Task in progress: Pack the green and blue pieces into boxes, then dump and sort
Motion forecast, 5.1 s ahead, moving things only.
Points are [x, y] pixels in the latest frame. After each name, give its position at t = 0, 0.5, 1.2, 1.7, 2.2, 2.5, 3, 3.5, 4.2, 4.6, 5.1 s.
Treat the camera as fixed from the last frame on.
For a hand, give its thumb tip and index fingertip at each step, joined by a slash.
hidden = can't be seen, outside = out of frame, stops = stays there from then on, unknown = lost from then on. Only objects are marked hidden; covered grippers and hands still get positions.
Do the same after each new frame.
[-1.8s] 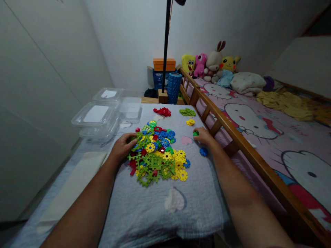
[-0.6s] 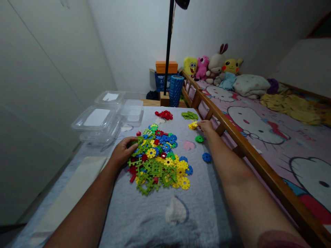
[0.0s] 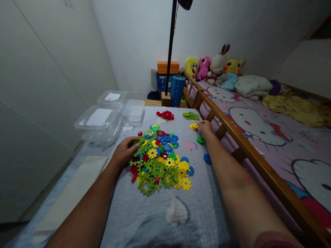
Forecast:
blue flower disc: [176, 145] [176, 143] [199, 144] [208, 158] [209, 156] [208, 157] [208, 157] hidden hidden hidden hidden
blue flower disc: [185, 161] [185, 161] [185, 161] [185, 161] [185, 161] [185, 161] [187, 160] [209, 152] [207, 156] stops
yellow flower disc: hidden hidden hidden hidden hidden hidden hidden [186, 165] [186, 165] [186, 164] [191, 150]
right hand: [196, 124]/[198, 124] [175, 139]/[174, 136] [199, 143]/[199, 142] [209, 156]/[210, 155] [205, 160]/[205, 154] [198, 157]/[197, 151] [191, 165]/[184, 160] [210, 151]/[210, 150] [206, 153]/[205, 152] [189, 167]/[185, 161] [193, 150]/[193, 149]

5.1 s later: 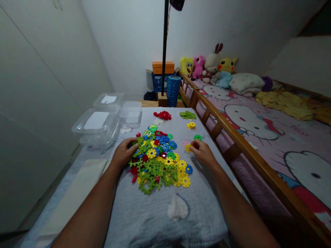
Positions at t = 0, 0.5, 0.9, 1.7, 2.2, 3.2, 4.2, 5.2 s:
yellow flower disc: [189, 148] [187, 128] [186, 127] [186, 127] [186, 127] hidden hidden hidden
yellow flower disc: hidden hidden [176, 157] [176, 157] [177, 156] [184, 128] stops
right hand: [191, 148]/[191, 147] [189, 128]/[189, 127] [186, 134]/[183, 134] [185, 146]/[182, 145] [176, 160]/[177, 155] [188, 128]/[185, 126] [180, 135]/[179, 131] [179, 138]/[178, 133]

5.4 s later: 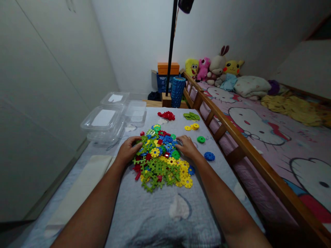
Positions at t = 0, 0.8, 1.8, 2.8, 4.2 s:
blue flower disc: [176, 143] [210, 151] [207, 153] hidden hidden
blue flower disc: [191, 170] [191, 170] [191, 170] [208, 153] [210, 154]
yellow flower disc: hidden hidden [187, 167] [187, 167] [189, 154]
left hand: [143, 143]/[142, 141] [143, 144]/[142, 140] [141, 141]/[141, 140] [169, 172]/[170, 158] [169, 170]/[173, 161]
right hand: [176, 145]/[176, 140] [212, 151]/[212, 150] [204, 157]/[205, 149] [208, 153]/[209, 151] [191, 153]/[191, 154]

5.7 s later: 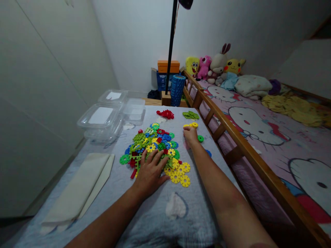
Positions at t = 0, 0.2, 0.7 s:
left hand: [168, 174]/[169, 158] [166, 169]/[168, 158] [159, 160]/[162, 152]
right hand: [182, 131]/[181, 129] [177, 139]/[175, 137] [177, 143]/[178, 142]

